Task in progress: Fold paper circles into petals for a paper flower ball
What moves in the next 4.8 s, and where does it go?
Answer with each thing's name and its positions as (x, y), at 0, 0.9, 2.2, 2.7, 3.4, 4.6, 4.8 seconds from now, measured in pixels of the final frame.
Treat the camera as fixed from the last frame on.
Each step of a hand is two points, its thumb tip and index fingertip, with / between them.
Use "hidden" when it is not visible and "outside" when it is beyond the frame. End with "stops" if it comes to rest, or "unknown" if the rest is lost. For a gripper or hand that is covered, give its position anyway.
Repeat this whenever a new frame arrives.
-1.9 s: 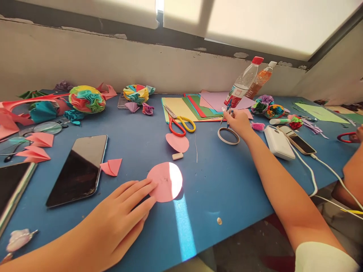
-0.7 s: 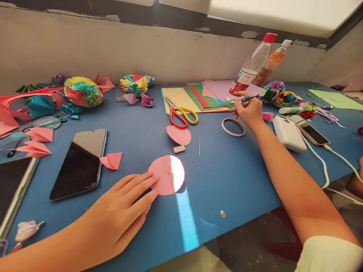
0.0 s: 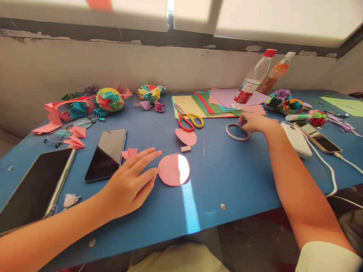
blue and silver drawing compass: (229, 114) (172, 136) hidden (198, 134) (207, 136) stops
thin roll of tape: (213, 133) (146, 139) (153, 145) (156, 149) (162, 152) (183, 166) (174, 164)
left hand: (150, 176)/(161, 174) (163, 138)/(166, 141) (142, 134)/(141, 146) (146, 138)/(144, 151) (153, 144)/(148, 155) (170, 157)/(175, 162) (168, 154)/(172, 158)

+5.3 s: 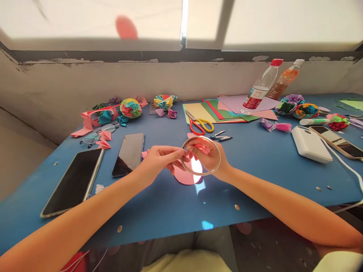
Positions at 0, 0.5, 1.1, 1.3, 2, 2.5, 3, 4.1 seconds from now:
thin roll of tape: (201, 156) (199, 154) (182, 145) (161, 142) (168, 146) (166, 141) (182, 137) (181, 133)
pink paper circle with pencil marks: (188, 170) (188, 170) (188, 170) (188, 170) (188, 170) (205, 165) (206, 165) (209, 164)
left hand: (186, 151)/(189, 156) (182, 147)/(185, 152) (173, 139)/(177, 144) (174, 140)/(176, 146) (177, 143)/(176, 152) (173, 141)/(173, 149) (159, 131)/(162, 128) (203, 171)/(209, 171)
right hand: (189, 146)/(186, 149) (191, 143)/(190, 147) (208, 121)/(213, 131) (202, 124)/(204, 134) (265, 92)/(228, 120) (192, 151)/(200, 155) (194, 150)/(200, 156) (230, 138)/(228, 136)

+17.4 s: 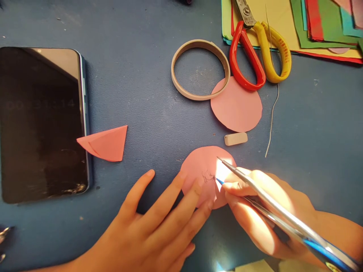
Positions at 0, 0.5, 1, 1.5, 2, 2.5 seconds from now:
blue and silver drawing compass: hidden (316, 235) outside (351, 201) (346, 260) (302, 243)
left hand: (191, 245)/(207, 214) (196, 243)/(211, 215) (193, 249)/(208, 220) (195, 253)/(209, 219) (193, 252)/(207, 216) (195, 246)/(211, 215)

